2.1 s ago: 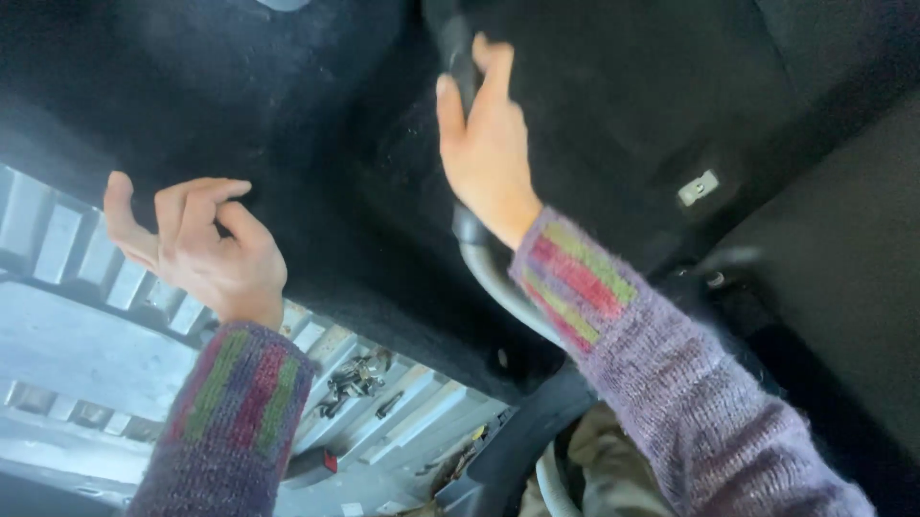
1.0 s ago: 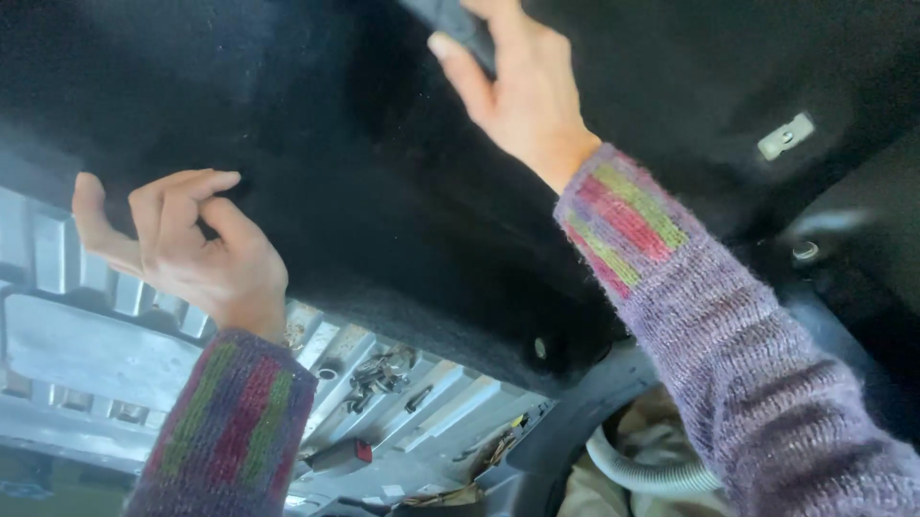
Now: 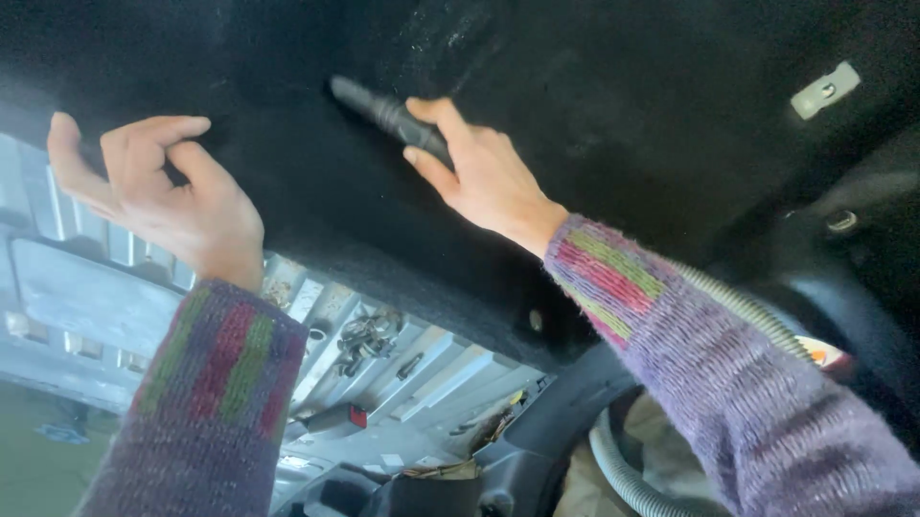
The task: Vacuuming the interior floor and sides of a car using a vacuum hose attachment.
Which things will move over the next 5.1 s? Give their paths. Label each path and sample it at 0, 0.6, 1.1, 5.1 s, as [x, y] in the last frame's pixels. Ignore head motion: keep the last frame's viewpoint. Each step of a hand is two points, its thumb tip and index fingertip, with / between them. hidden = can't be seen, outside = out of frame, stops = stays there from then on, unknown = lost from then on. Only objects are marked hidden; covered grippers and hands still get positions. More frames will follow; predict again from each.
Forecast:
grey ribbed vacuum hose with black nozzle: [420, 135] [429, 150] [435, 160] [408, 133]
left hand: [168, 153]/[207, 143] [569, 477]/[521, 341] [429, 211]/[477, 162] unknown
right hand: [417, 148]/[419, 100] [531, 511]/[454, 418] [540, 508]/[515, 500] [573, 397]/[519, 387]

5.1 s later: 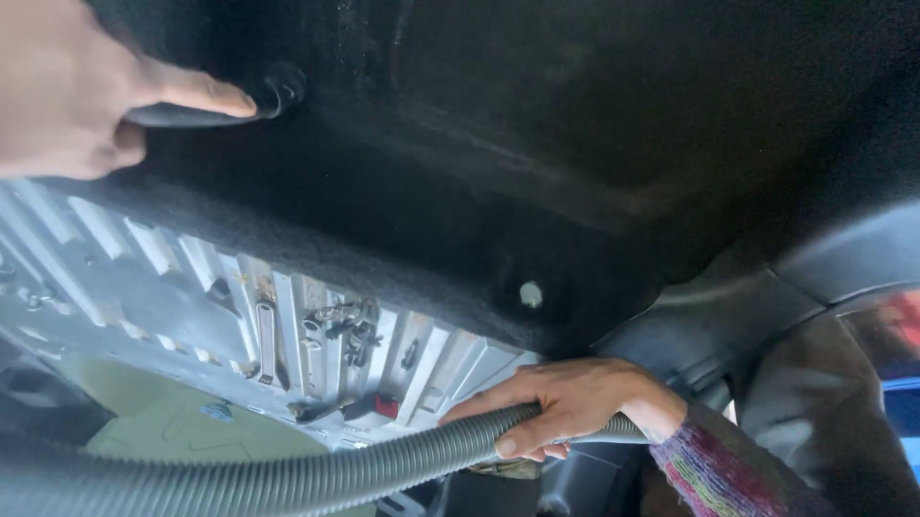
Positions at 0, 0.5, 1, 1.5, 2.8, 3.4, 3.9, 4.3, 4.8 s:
grey ribbed vacuum hose with black nozzle: [180, 115] [162, 102] [187, 122] [265, 135] [206, 209] [143, 93] [320, 88] [355, 116] [289, 102]
right hand: [509, 435]/[450, 415] [507, 430]/[448, 412] [497, 430]/[444, 410] [500, 431]/[449, 417] [499, 423]/[454, 416] [499, 420]/[457, 411] [490, 424]/[445, 406] stops

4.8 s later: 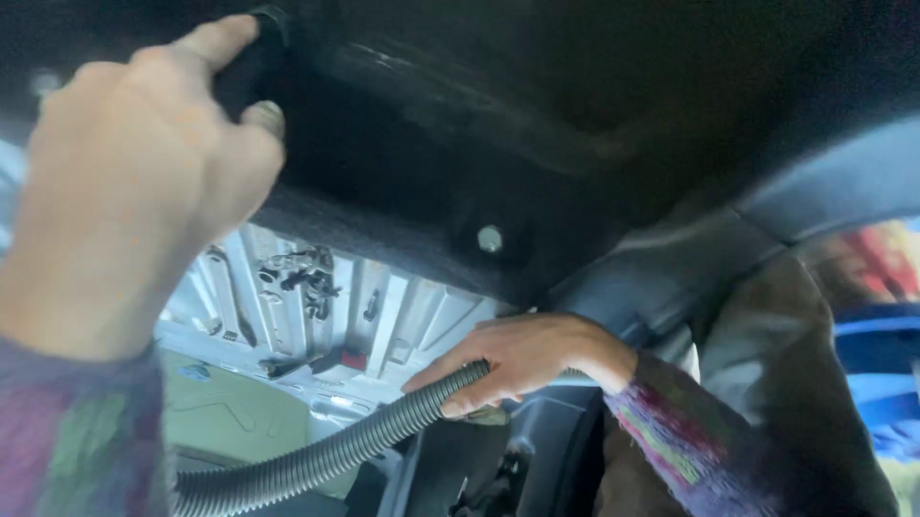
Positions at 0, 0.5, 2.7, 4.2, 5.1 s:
grey ribbed vacuum hose with black nozzle: [241, 83] [196, 75] [3, 264] [149, 342] hidden
left hand: [315, 133]/[303, 48] [289, 174]/[268, 69] outside [151, 364]/[122, 301] unknown
right hand: [456, 414]/[419, 399] [461, 409]/[419, 393] [450, 435]/[414, 416] [427, 461]/[409, 406] [486, 339]/[470, 285]

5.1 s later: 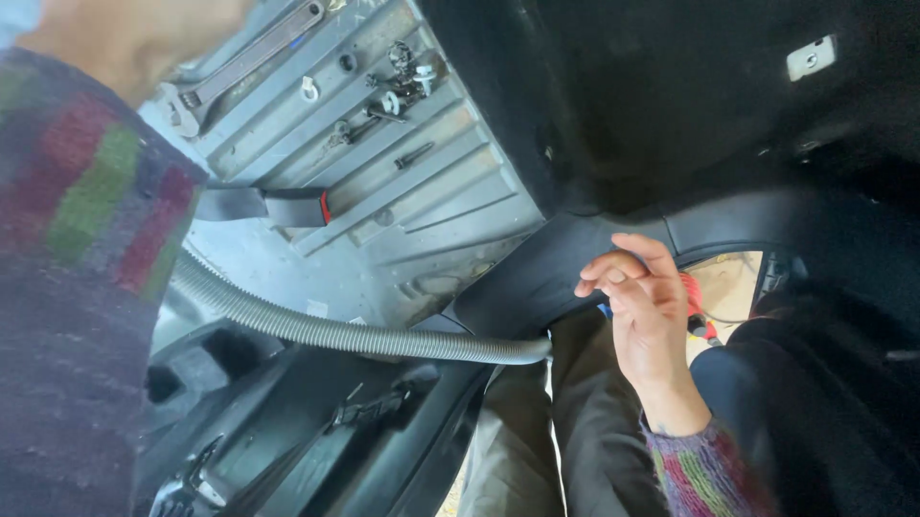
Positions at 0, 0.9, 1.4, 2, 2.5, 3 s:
grey ribbed vacuum hose with black nozzle: hidden [225, 29] [224, 118] outside [344, 284] [486, 336]
right hand: [614, 281]/[615, 243] [678, 269]/[697, 232] [749, 341]/[757, 314] outside outside outside

